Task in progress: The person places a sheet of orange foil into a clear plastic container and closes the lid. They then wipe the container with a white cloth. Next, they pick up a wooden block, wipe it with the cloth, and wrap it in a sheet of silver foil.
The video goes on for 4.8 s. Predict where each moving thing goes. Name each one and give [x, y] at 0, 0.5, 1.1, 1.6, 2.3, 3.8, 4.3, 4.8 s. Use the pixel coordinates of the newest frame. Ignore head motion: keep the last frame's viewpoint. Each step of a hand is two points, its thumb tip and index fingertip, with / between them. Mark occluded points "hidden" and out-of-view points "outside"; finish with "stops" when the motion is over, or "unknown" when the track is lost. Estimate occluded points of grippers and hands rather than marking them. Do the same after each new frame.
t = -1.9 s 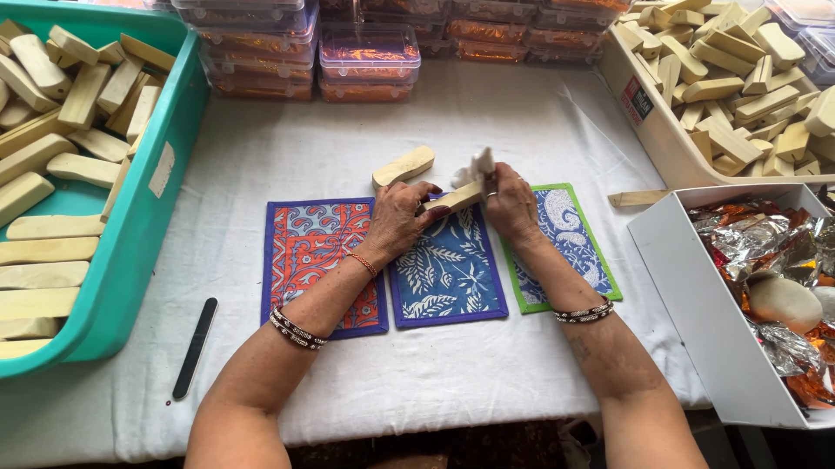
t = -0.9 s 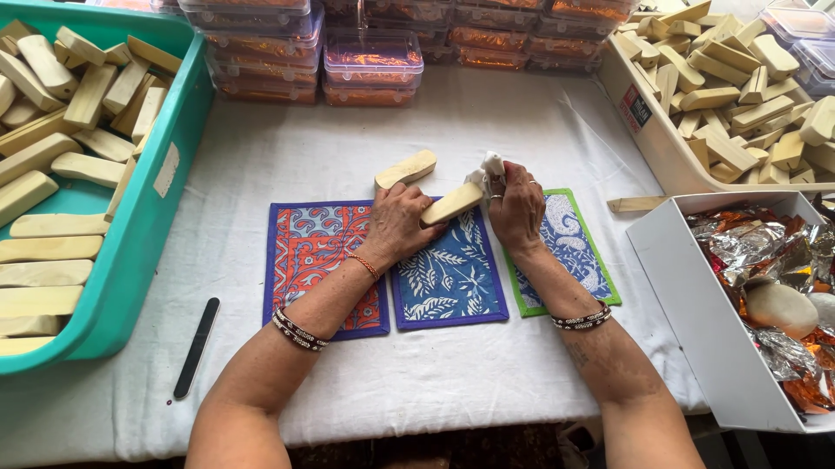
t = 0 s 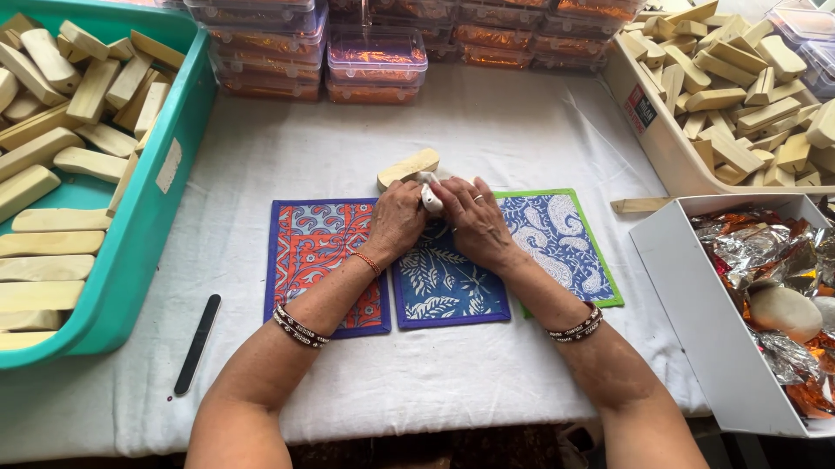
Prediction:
white cloth: [432, 194] [488, 163] [480, 170] [471, 170] [448, 182] [475, 169] [442, 186] [480, 169]
left hand: [434, 202]/[427, 198] [443, 205]/[437, 192] [446, 217]/[432, 194] [440, 204]/[432, 195] [438, 217]/[428, 200] [438, 197]/[429, 197] [436, 209]/[431, 198] [448, 223]/[435, 194]
right hand: [454, 202]/[444, 180] [493, 179]/[495, 166] [497, 182]/[495, 169] [489, 185]/[486, 180] [473, 197]/[462, 183] [492, 187]/[489, 177] [458, 206]/[450, 190] [484, 186]/[486, 182]

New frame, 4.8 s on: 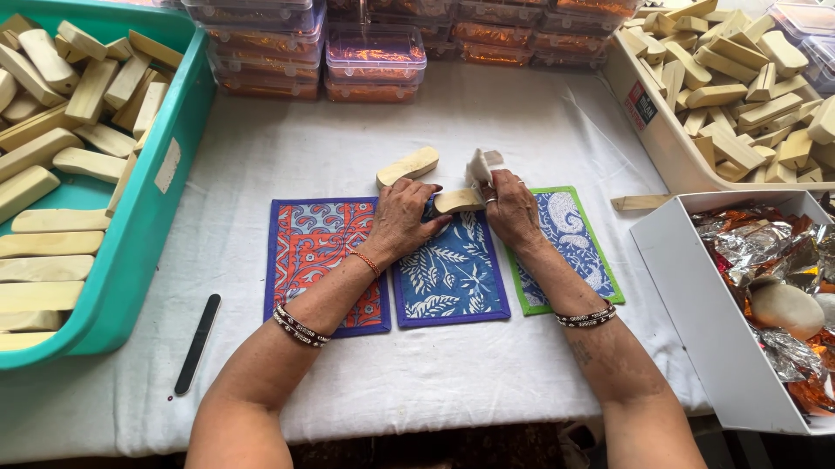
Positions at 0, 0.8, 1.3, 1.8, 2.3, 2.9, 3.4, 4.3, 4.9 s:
pale wooden block: [461, 201] [455, 200] [447, 211] [459, 203] [449, 185] [430, 186] [464, 214] [456, 211] [452, 208]
pale wooden block: [407, 167] [407, 167] [407, 167] [407, 167] [407, 167] [414, 168] [467, 203] [522, 145] [453, 198]
white cloth: [483, 168] [479, 170] [454, 181] [494, 162] [494, 163] [519, 159] [562, 167] stops
left hand: [450, 222]/[437, 193] [446, 214]/[431, 196] [437, 200]/[427, 203] [447, 218]/[437, 198] [438, 202]/[423, 187] [420, 204]/[409, 183] [452, 223]/[445, 206] [444, 208]/[441, 188] [437, 218]/[445, 186]
right hand: [487, 184]/[489, 181] [488, 180]/[494, 187] [459, 201]/[462, 196] [494, 177]/[498, 176] [499, 176]/[500, 180] [526, 170]/[527, 170] [513, 171]/[523, 150] [526, 160]/[534, 151] [460, 227]/[459, 187]

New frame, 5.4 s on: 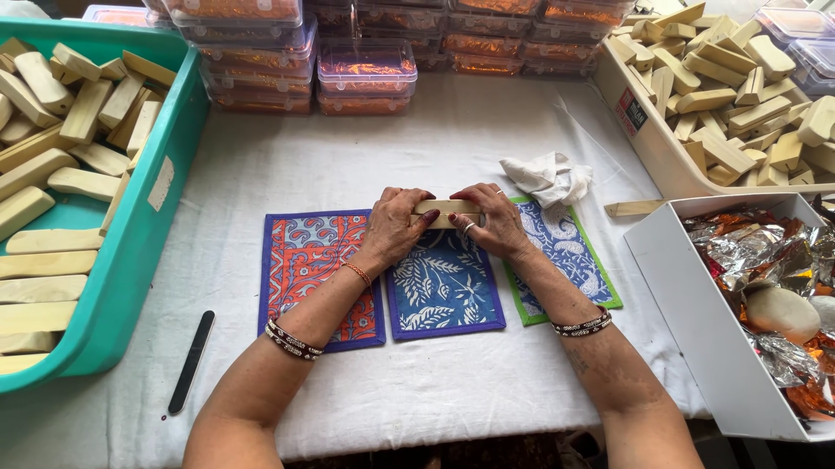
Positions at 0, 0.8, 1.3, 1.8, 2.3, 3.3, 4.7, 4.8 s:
left hand: [438, 217]/[430, 199] [438, 221]/[430, 190] [435, 225]/[429, 179] [442, 227]/[430, 177] [439, 223]/[433, 182] [436, 229]/[431, 190] stops
right hand: [450, 220]/[456, 200] [451, 221]/[451, 190] [451, 221]/[449, 183] [455, 214]/[463, 172] [466, 201]/[470, 171] [470, 196]/[470, 189] [480, 186]/[474, 189] [480, 186]/[475, 189]

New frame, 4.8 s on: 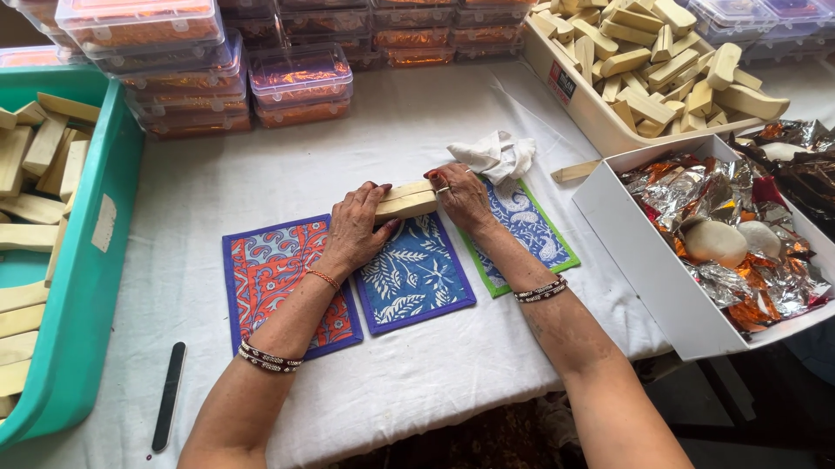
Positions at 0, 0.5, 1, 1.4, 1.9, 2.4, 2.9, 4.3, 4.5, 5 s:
silver and orange foil sheet: hidden hidden hidden hidden hidden hidden [726, 185] [772, 131] [562, 102] [361, 167]
left hand: [397, 225]/[385, 188] [395, 226]/[386, 188] [391, 210]/[384, 184] [393, 211]/[385, 184] [394, 212]/[384, 184] [395, 216]/[385, 187] [395, 219]/[385, 190] [396, 215]/[382, 184] [391, 212]/[368, 168] [375, 202]/[370, 191]
right hand: [432, 173]/[429, 177] [433, 173]/[432, 180] [427, 178]/[433, 163] [530, 144]/[528, 133] [718, 201]/[733, 196] [682, 212]/[708, 229] [695, 203]/[708, 219] [716, 137]/[716, 123] [524, 146]/[518, 128] [414, 202]/[404, 196]

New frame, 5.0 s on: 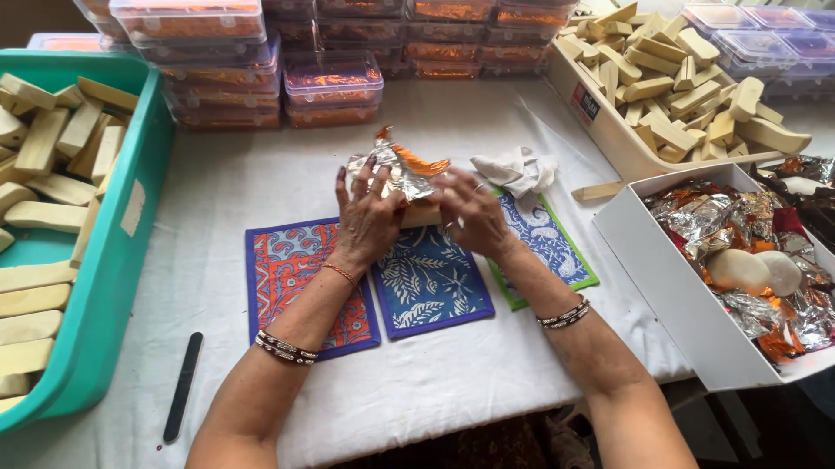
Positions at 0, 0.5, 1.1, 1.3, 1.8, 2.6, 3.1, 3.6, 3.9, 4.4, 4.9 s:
silver and orange foil sheet: [395, 169] [377, 167] [380, 167] [381, 168] [380, 166] [386, 163] stops
left hand: [405, 205]/[401, 194] [378, 195]/[377, 192] [375, 201]/[378, 194] stops
right hand: [445, 207]/[436, 200] [545, 168]/[551, 155] [548, 292]/[566, 258] [597, 316]/[635, 293] [591, 315]/[607, 293] [657, 314]/[652, 311] [651, 309]/[650, 312] [655, 302]/[657, 302] [623, 287]/[633, 288] [535, 264]/[539, 259] [517, 271]/[520, 278]

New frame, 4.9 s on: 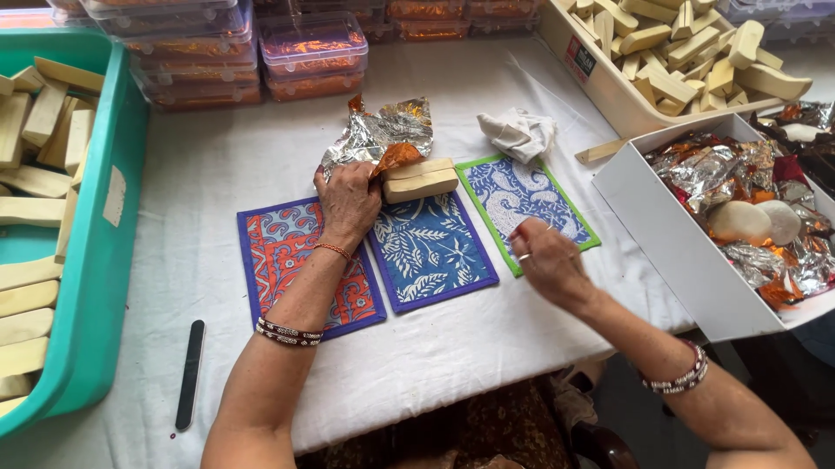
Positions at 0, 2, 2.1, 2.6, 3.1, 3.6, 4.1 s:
pale wooden block: [420, 186] [420, 186] [420, 186] [410, 189] [443, 175] [467, 133] [442, 186]
pale wooden block: [419, 169] [419, 169] [419, 169] [406, 173] [446, 163] [475, 119] [445, 172]
silver and orange foil sheet: [378, 137] [380, 135] [378, 133] [378, 129] [376, 138] [439, 170] [435, 160]
left hand: [371, 178]/[375, 171] [370, 176]/[369, 171] [370, 174]/[369, 169] [372, 168]/[371, 155] [400, 182]/[403, 163] [470, 251]/[479, 213] [408, 191]/[400, 194]
right hand: [515, 241]/[519, 248] [629, 283]/[623, 272] [555, 223]/[546, 210] [426, 197]/[408, 154] [463, 194]/[461, 157] [490, 155]/[501, 124] [482, 202]/[466, 159]

